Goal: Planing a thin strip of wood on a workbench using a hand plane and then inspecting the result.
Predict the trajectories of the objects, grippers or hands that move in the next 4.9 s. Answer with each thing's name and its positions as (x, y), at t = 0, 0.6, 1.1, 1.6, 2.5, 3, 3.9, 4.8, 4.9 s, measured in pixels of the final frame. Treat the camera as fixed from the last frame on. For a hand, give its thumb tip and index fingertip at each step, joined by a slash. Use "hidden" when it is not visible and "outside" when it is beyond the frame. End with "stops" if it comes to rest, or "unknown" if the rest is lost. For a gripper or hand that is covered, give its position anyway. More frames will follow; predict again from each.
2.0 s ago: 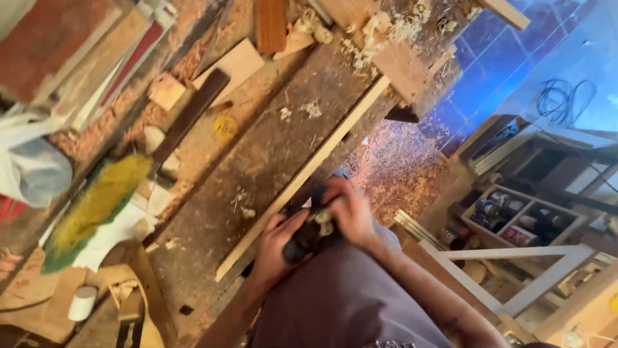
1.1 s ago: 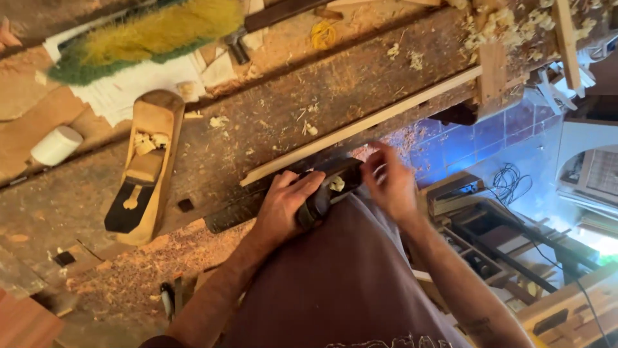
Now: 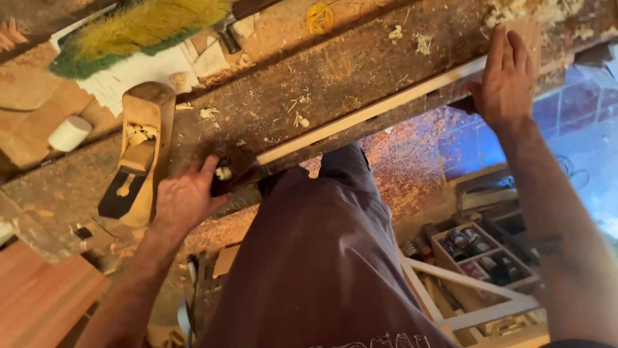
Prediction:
small dark wooden hand plane: (232, 170) (278, 166) (293, 184) (327, 216) (427, 284) (426, 281) (409, 255) (407, 251) (351, 210)
thin pale wood strip: (372, 111) (446, 134) (468, 153) (491, 195) (406, 199) (388, 188) (377, 184) (377, 180) (373, 180)
left hand: (233, 201)/(215, 162) (295, 190)/(255, 165) (301, 200)/(282, 168) (344, 236)/(303, 183) (438, 295)/(396, 274) (441, 289)/(401, 271) (423, 259)/(389, 244) (413, 253)/(390, 233) (355, 211)/(326, 196)
right hand: (461, 84)/(497, 29) (590, 138)/(594, 90) outside outside (541, 321)/(496, 291) (501, 303)/(471, 290) (492, 294)/(474, 272) (483, 278)/(463, 265) (482, 278)/(464, 266)

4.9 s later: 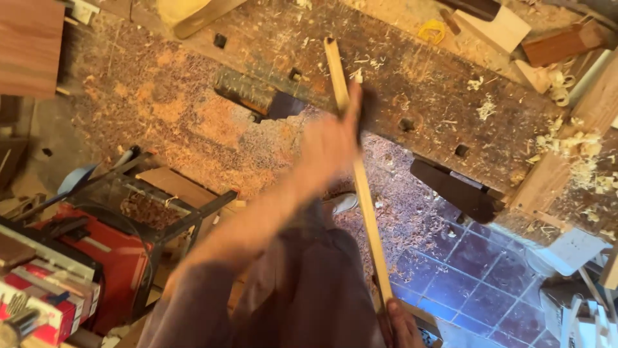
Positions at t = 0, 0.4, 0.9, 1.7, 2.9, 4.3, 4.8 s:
small dark wooden hand plane: (353, 121) (362, 154) (333, 63) (350, 180) (366, 181) (324, 74) (375, 218)
left hand: (352, 130)/(352, 80) (362, 166)/(362, 109) (336, 65)/(327, 23) (354, 192)/(353, 144) (368, 182)/(373, 136) (327, 77)/(314, 33) (371, 234)/(383, 184)
right hand: (394, 297)/(383, 283) (399, 307)/(386, 298) (397, 297)/(382, 286) (378, 304)/(390, 270) (387, 302)/(396, 270) (381, 299)/(399, 273) (384, 298)/(401, 271)

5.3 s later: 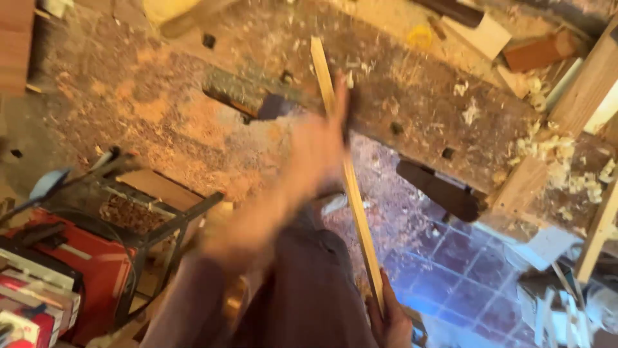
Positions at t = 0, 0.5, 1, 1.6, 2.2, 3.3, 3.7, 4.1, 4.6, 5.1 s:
small dark wooden hand plane: (340, 121) (328, 59) (323, 120) (344, 199) (351, 210) (316, 57) (294, 38) (290, 37) (223, 80) (227, 125)
thin pale wood strip: (351, 184) (350, 178) (357, 190) (344, 179) (347, 176) (348, 179) (355, 171) (411, 143) (428, 94) outside
left hand: (343, 124)/(340, 76) (314, 63)/(324, 31) (333, 116)/(317, 68) (349, 218)/(347, 165) (348, 217)/(355, 175) (308, 60)/(307, 15) (306, 41)/outside (300, 42)/outside (239, 88)/(212, 23) (236, 127)/(211, 73)
right hand: (372, 299)/(387, 270) (368, 297)/(383, 268) (385, 303)/(426, 278) (365, 296)/(382, 264) (365, 289)/(382, 262) (367, 290)/(383, 263) (389, 287)/(410, 259) (501, 244)/(528, 227) (446, 105)/(465, 78) outside

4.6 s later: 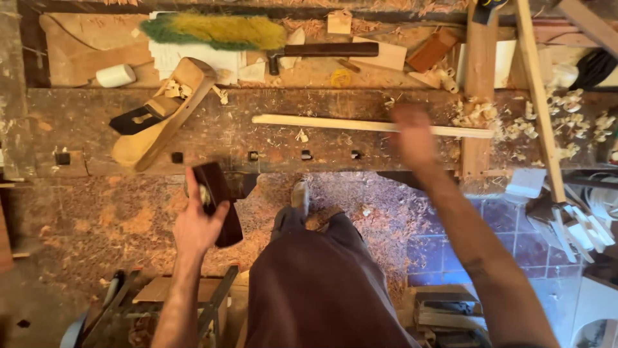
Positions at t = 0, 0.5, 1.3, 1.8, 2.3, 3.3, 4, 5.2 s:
small dark wooden hand plane: (218, 203) (233, 230) (267, 223) (279, 216) (331, 226) (312, 153) (294, 129) (337, 206)
thin pale wood strip: (372, 127) (428, 79) (357, 254) (353, 237) (346, 221) (355, 228) (353, 226) (361, 232)
left hand: (233, 203)/(191, 166) (241, 229)/(203, 197) (271, 220)/(230, 193) (287, 215)/(244, 187) (339, 236)/(320, 200) (310, 151)/(306, 123) (295, 134)/(286, 95) (342, 207)/(329, 175)
right hand: (389, 129)/(392, 105) (424, 34)/outside (421, 310)/(415, 262) (431, 288)/(408, 255) (391, 276)/(378, 271) (398, 291)/(380, 286) (397, 292)/(381, 296) (403, 289)/(398, 280)

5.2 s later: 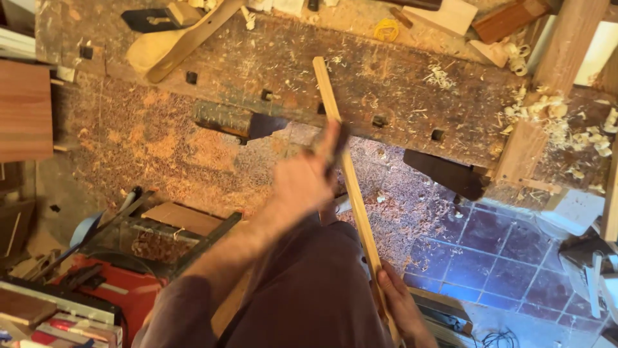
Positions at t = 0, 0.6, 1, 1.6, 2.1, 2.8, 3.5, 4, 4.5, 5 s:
small dark wooden hand plane: (330, 157) (314, 58) (351, 182) (364, 213) (304, 56) (359, 209) (367, 202) (352, 91) (362, 91) (338, 144)
thin pale wood strip: (356, 201) (352, 190) (353, 194) (352, 196) (350, 195) (362, 199) (364, 198) (365, 208) (367, 207) (369, 202)
left hand: (337, 161)/(329, 116) (317, 65)/(313, 24) (347, 191)/(368, 154) (365, 232)/(376, 187) (311, 61)/(301, 8) (364, 232)/(370, 178) (363, 208)/(376, 165) (350, 92)/(348, 69) (342, 95)/(359, 47) (342, 142)/(320, 93)
right hand: (381, 271)/(382, 262) (375, 272)/(355, 273) (370, 269)/(361, 280) (372, 268)/(364, 277) (376, 272)/(371, 267) (381, 263)/(354, 267) (386, 272)/(361, 280) (383, 275)/(357, 278) (386, 270)/(360, 277) (392, 270)/(380, 280)

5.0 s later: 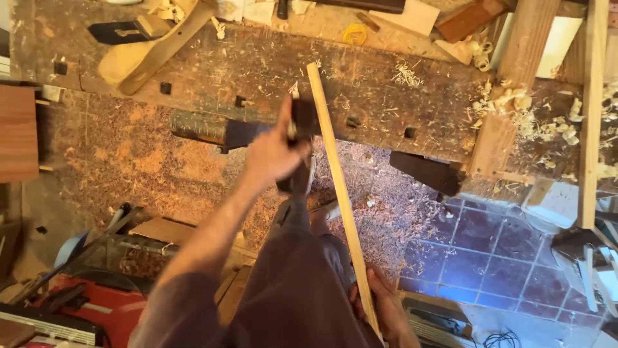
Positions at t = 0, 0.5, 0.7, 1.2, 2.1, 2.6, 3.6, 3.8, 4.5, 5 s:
small dark wooden hand plane: (299, 143) (338, 200) (326, 93) (349, 206) (353, 112) (331, 31) (354, 46) (358, 41) stops
thin pale wood strip: (344, 203) (346, 199) (347, 204) (351, 197) (363, 200) (367, 180) outside outside outside outside
left hand: (307, 142)/(282, 95) (338, 211)/(350, 166) (342, 94)/(328, 46) (349, 229)/(364, 173) (340, 117)/(358, 66) (350, 32)/outside (361, 26)/(337, 30) (432, 40)/(428, 23) outside outside
right hand: (369, 270)/(358, 281) (363, 265)/(349, 261) (361, 267)/(350, 291) (370, 261)/(359, 285) (385, 259)/(357, 251) (413, 260)/(404, 259) outside outside outside (594, 239)/outside

